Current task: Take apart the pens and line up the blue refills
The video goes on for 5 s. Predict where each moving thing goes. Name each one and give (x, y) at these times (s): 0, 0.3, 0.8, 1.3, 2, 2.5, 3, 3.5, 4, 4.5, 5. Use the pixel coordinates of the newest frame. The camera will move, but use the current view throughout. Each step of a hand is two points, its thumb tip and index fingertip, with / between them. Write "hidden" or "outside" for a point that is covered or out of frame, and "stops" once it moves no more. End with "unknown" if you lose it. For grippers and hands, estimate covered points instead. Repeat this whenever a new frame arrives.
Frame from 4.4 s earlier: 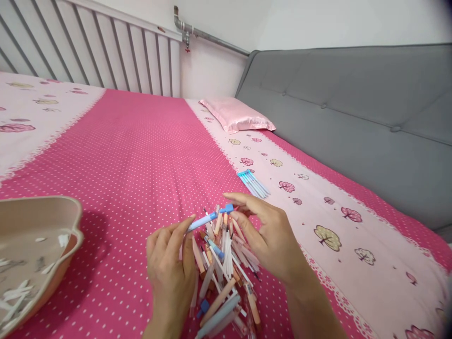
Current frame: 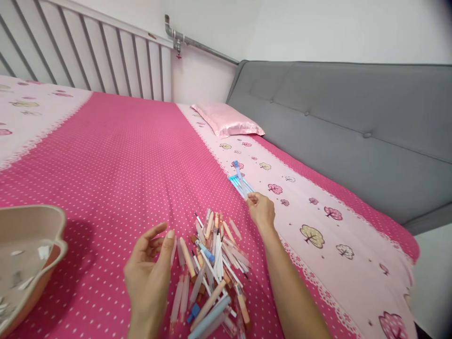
light blue pen: (243, 182) (240, 186) (236, 189) (236, 189) (236, 189) (236, 190) hidden hidden hidden (236, 193) (236, 193)
dark blue pen cap: (235, 164) (233, 170) (229, 175) (228, 178) stops
blue pen top section: (207, 253) (207, 253) (207, 253) (207, 253) (207, 253) (207, 253) (207, 253) (207, 253) (207, 253) (207, 253) (198, 249)
left hand: (175, 231)/(165, 224) (176, 231)/(167, 225) (175, 232)/(166, 226) (176, 231)/(168, 226) (177, 231)/(169, 227) (176, 232)/(169, 227) (172, 232)/(166, 228) (171, 234)/(166, 230) (165, 232)/(159, 228) (189, 247)/(178, 256) (189, 243)/(180, 233)
right hand: (248, 198)/(247, 196) (247, 201)/(245, 198) (244, 201)/(243, 199) (244, 201)/(244, 199) (245, 201)/(246, 201) (243, 198)/(244, 192) (230, 184)/(227, 175) (229, 185)/(227, 178) (228, 186)/(230, 180) (217, 222)/(224, 223) (210, 228)/(211, 209)

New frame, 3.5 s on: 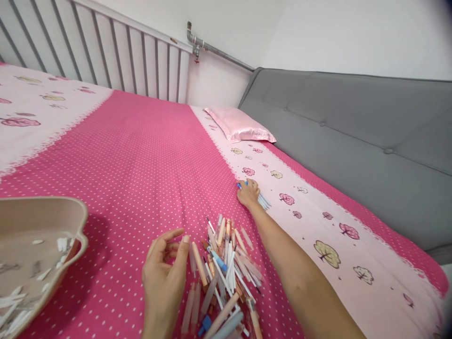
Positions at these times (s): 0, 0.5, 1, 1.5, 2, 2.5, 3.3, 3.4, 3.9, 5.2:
pile of pen parts: (223, 279) (223, 279) (224, 286) (224, 281) (222, 281) (219, 272) (213, 255) stops
blue pen top section: (220, 263) (220, 263) (220, 263) (212, 255) (208, 258) hidden hidden hidden hidden hidden
peach pen barrel: hidden hidden hidden hidden hidden hidden (174, 246) (173, 247) (195, 246) (193, 241)
left hand: (188, 237)/(181, 231) (183, 234)/(174, 229) (204, 253)/(190, 260) (205, 248)/(192, 236) outside/(192, 263) (196, 312)/(204, 252) (175, 260)/(175, 236) (172, 249)/(167, 232) (199, 246)/(192, 229) (195, 247)/(191, 240)
right hand: (241, 190)/(238, 183) (243, 192)/(244, 186) (230, 228)/(235, 230) (226, 235)/(225, 214) outside/(256, 249) unknown

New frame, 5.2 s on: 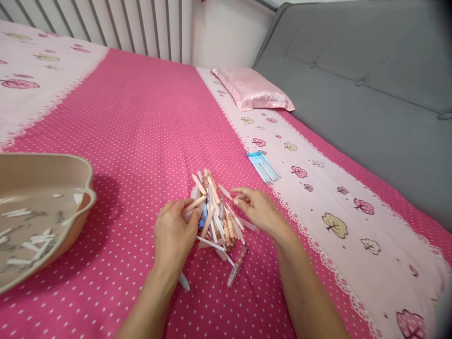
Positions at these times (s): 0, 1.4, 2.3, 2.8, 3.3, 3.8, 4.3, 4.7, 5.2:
white pen refill: hidden (227, 204) (240, 193) (240, 193) (239, 194) (239, 193) (237, 196) (230, 199) (226, 202)
peach pen barrel: (195, 203) (188, 197) (181, 193) (168, 200) (176, 192) stops
left hand: (197, 209)/(193, 203) (190, 201)/(187, 199) (185, 198)/(182, 180) (173, 196)/(162, 181) (197, 209)/(202, 203) (193, 209)/(195, 206) (200, 216)/(210, 211) (201, 214)/(208, 209) (198, 215)/(204, 212)
right hand: (236, 200)/(230, 192) (231, 204)/(227, 196) (250, 181)/(253, 159) (247, 183)/(248, 165) (245, 185)/(246, 165) (244, 186)/(247, 166) (242, 187)/(245, 166) (234, 191)/(236, 170) (229, 195)/(230, 173)

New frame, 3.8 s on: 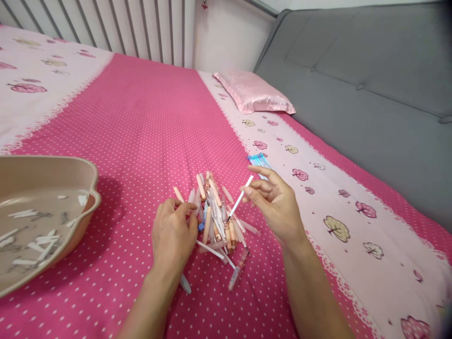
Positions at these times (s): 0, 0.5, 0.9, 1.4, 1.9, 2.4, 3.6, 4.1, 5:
white pen refill: (241, 196) (239, 198) (232, 202) (227, 205) (229, 205) (230, 204) (230, 203) (247, 189) (249, 189)
translucent pen barrel: hidden hidden hidden hidden hidden hidden (195, 211) (212, 209) (220, 218)
left hand: (194, 211)/(197, 208) (202, 218)/(211, 213) (203, 216)/(210, 211) (200, 217)/(206, 214) (193, 214)/(194, 194) (184, 219)/(187, 217) (197, 204)/(193, 200) (219, 215)/(212, 205) (225, 223)/(229, 213)
right hand: (246, 188)/(248, 169) (244, 189)/(246, 169) (236, 194)/(238, 172) (231, 198)/(232, 176) (232, 196)/(234, 175) (233, 195)/(234, 175) (234, 195)/(235, 174) (256, 180)/(263, 163) (261, 180)/(268, 164)

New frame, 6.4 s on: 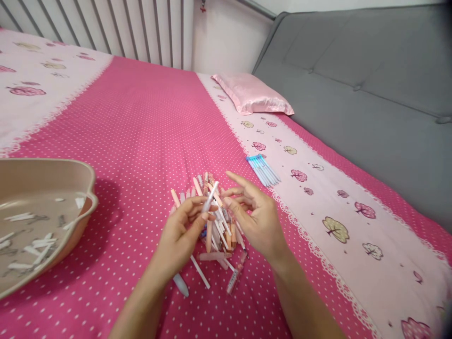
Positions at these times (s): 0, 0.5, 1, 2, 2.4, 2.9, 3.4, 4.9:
pile of pen parts: (218, 226) (209, 213) (208, 213) (217, 227) stops
white pen refill: (210, 198) (176, 192) (179, 192) (181, 192) (192, 196) (221, 208) (219, 208) hidden
translucent pen barrel: (206, 208) (176, 203) (178, 202) (180, 202) (190, 205) (214, 217) (213, 217) (214, 213)
blue pen top section: hidden hidden hidden (198, 225) (220, 192) (244, 181) (235, 185) (225, 189)
left hand: (211, 212)/(212, 202) (181, 203)/(181, 198) (183, 204)/(182, 197) (185, 204)/(185, 198) (196, 206)/(196, 200) (217, 221)/(220, 213) (219, 220)/(222, 212) (224, 217)/(225, 209)
right hand: (229, 200)/(226, 175) (196, 229)/(194, 214) (211, 234)/(198, 216) (200, 221)/(196, 218) (216, 202)/(214, 196) (241, 185)/(239, 182) (232, 189)/(231, 184) (220, 199)/(216, 186)

